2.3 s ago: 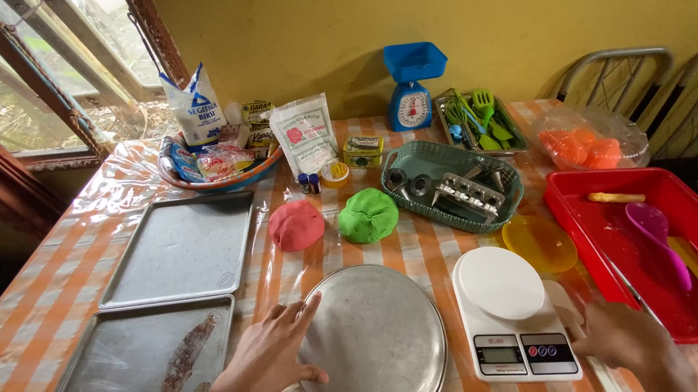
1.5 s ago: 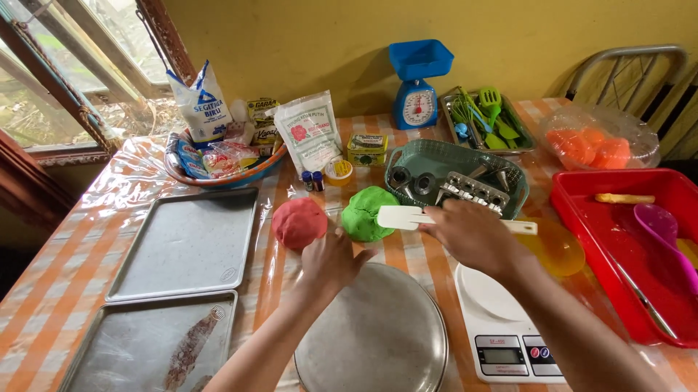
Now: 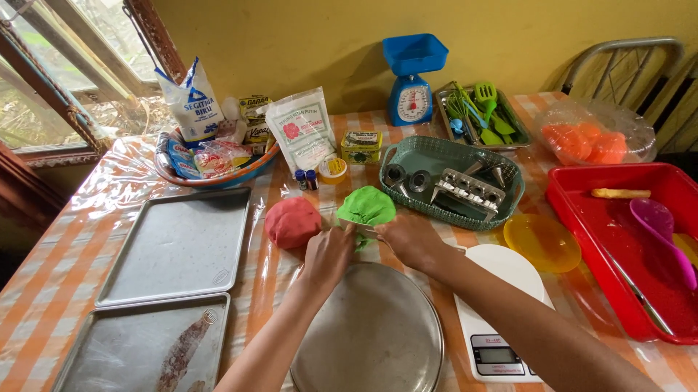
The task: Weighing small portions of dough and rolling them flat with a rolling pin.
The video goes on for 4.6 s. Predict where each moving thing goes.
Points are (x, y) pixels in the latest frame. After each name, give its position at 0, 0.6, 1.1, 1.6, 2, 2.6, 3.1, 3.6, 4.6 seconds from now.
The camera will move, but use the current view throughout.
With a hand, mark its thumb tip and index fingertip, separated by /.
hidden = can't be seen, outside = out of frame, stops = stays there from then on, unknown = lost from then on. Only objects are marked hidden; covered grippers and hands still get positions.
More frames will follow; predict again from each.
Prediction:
white plastic spatula: (401, 236) (403, 238) (408, 220) (391, 231) (395, 238) (403, 210) (398, 225) (387, 239) (405, 239)
left hand: (345, 245)/(350, 233) (340, 248)/(344, 238) (375, 242)/(337, 237) (353, 242)/(344, 241) (348, 249)/(344, 242) (338, 240)/(335, 237) (358, 238)/(347, 235) (345, 248)/(343, 250) (355, 245)/(336, 235)
right hand: (376, 236)/(384, 241) (390, 235)/(393, 245) (390, 222)/(401, 227) (371, 227)/(376, 233) (378, 246)/(388, 247) (384, 210)/(399, 217) (378, 228)/(391, 231) (372, 243)/(386, 246) (389, 242)/(395, 238)

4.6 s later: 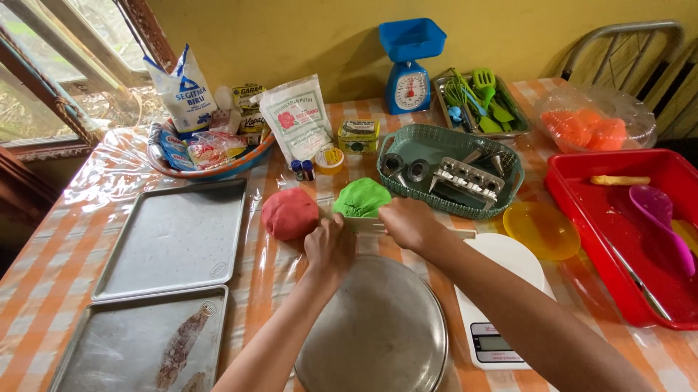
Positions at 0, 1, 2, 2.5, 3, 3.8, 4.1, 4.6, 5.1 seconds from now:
white digital kitchen scale: (506, 302) (506, 302) (506, 302) (506, 302) (506, 302) (506, 302) (506, 302) (510, 302) (493, 292)
small green dough portion: hidden (390, 218) (500, 241) (537, 198) (528, 198) (513, 204) (501, 233) (520, 235) (531, 255)
left hand: (353, 236)/(333, 226) (376, 174)/(412, 194) (382, 228)/(386, 226) (527, 385)/(529, 337) (537, 383)/(529, 337) (563, 378)/(541, 342) (395, 277)/(398, 266) (497, 389)/(465, 285) (491, 366)/(460, 272)
right hand: (388, 232)/(393, 228) (387, 230)/(381, 199) (484, 245)/(488, 244) (517, 183)/(507, 190) (502, 189)/(496, 194) (486, 200)/(486, 201) (479, 239)/(490, 249) (518, 244)/(520, 253) (506, 240)/(529, 248)

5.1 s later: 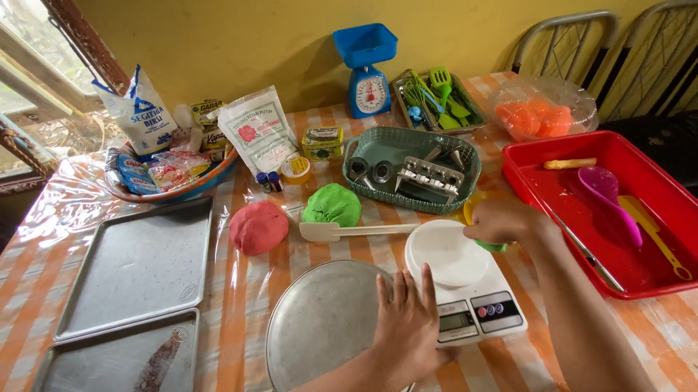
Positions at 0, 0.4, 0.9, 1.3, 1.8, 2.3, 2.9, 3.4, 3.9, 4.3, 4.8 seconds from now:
white plastic spatula: (362, 231) (362, 231) (362, 231) (362, 231) (362, 231) (362, 231) (362, 231) (362, 231) (356, 230) (358, 192) (365, 229)
white digital kitchen scale: (462, 282) (442, 264) (452, 266) stops
small green dough portion: (492, 243) (479, 239) (454, 212) (441, 214) (436, 217) (443, 230) stops
left hand: (466, 355)/(427, 266) (445, 331)/(407, 249) (458, 339)/(410, 249) (400, 291)/(354, 238) (392, 277)/(355, 247) (391, 276)/(355, 250) (388, 273)/(355, 249) (380, 274)/(353, 253) (303, 254)/(293, 254) (343, 223)/(306, 232) (323, 240)/(311, 243)
right hand: (467, 231)/(489, 236) (459, 228)/(469, 242) (436, 218)/(449, 220) (424, 220)/(433, 215) (425, 226)/(429, 220) (439, 205)/(446, 204) (453, 186)/(454, 185) (439, 196)/(442, 194) (369, 230)/(363, 223) (360, 194)/(350, 182) (353, 230)/(357, 227)

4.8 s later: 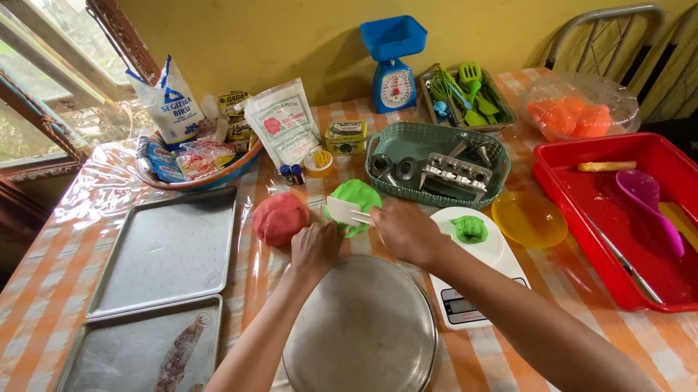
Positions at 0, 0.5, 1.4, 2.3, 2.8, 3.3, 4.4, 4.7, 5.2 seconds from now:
white plastic spatula: (390, 225) (372, 236) (507, 148) (487, 148) (487, 147) (466, 163) (387, 238) (378, 241) (435, 186)
small green dough piece: hidden hidden (447, 218) (449, 239) stops
left hand: (343, 234)/(330, 237) (322, 245)/(325, 246) (447, 229)/(445, 217) (318, 246)/(326, 245) (323, 243)/(331, 244) (360, 229)/(332, 233) (332, 241)/(329, 248) (322, 246)/(326, 252) (357, 223)/(352, 227)
right hand: (374, 226)/(378, 222) (370, 240)/(365, 238) (497, 147)/(501, 176) (481, 145)/(483, 173) (481, 146)/(481, 173) (456, 157)/(449, 155) (372, 233)/(379, 243) (363, 239)/(377, 251) (427, 186)/(415, 189)

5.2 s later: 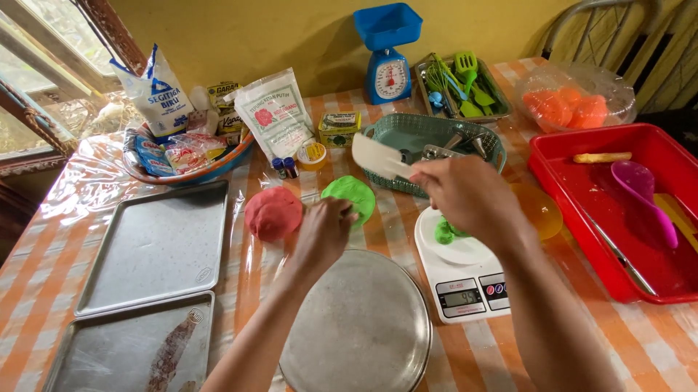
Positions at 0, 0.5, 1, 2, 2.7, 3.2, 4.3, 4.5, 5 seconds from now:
white plastic spatula: (430, 180) (517, 145) (535, 154) (473, 174) (554, 204) (569, 263) (553, 286) stops
small green dough portion: (453, 231) (453, 231) (453, 231) (453, 231) (453, 231) (453, 231) (457, 227) (459, 221) (412, 225)
left hand: (351, 217)/(346, 221) (454, 237)/(442, 217) (373, 223)/(363, 231) (340, 238)/(322, 237) (364, 232)/(345, 250) (365, 237)/(345, 258) (424, 250)/(420, 237) (451, 244)/(435, 228) (423, 210)/(413, 199)
right hand: (422, 179)/(409, 182) (462, 148)/(449, 142) (452, 153)/(442, 146) (428, 166)/(421, 163) (542, 197)/(537, 205) (578, 252)/(563, 260) (466, 233)/(449, 207) (463, 227)/(445, 216) (415, 183)/(392, 209)

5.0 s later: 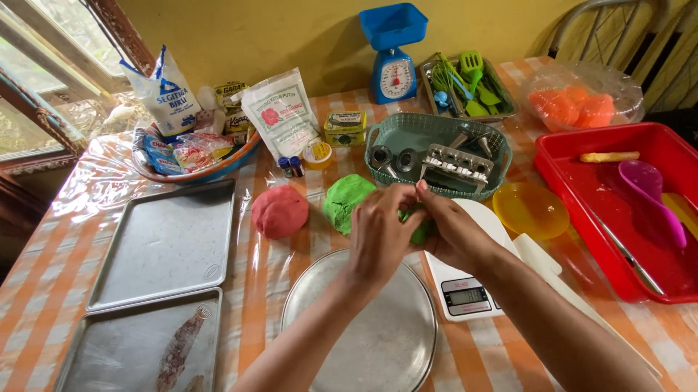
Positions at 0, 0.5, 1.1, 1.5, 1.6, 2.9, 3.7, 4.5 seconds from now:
small green dough portion: (416, 224) (347, 209) (315, 198) (328, 196) (329, 195) (332, 214) (330, 224) (319, 222)
left hand: (426, 210)/(417, 199) (321, 186)/(340, 161) (326, 171)/(341, 180) (283, 173)/(322, 170) (281, 176)/(321, 171) (321, 170)/(359, 176) (316, 187)/(312, 158) (302, 190)/(324, 160)
right hand: (418, 183)/(395, 209) (334, 246)/(336, 175) (436, 160)/(433, 160) (507, 194)/(517, 196) (502, 198)/(513, 208) (349, 213)/(350, 158) (349, 232)/(328, 195) (324, 250)/(309, 217)

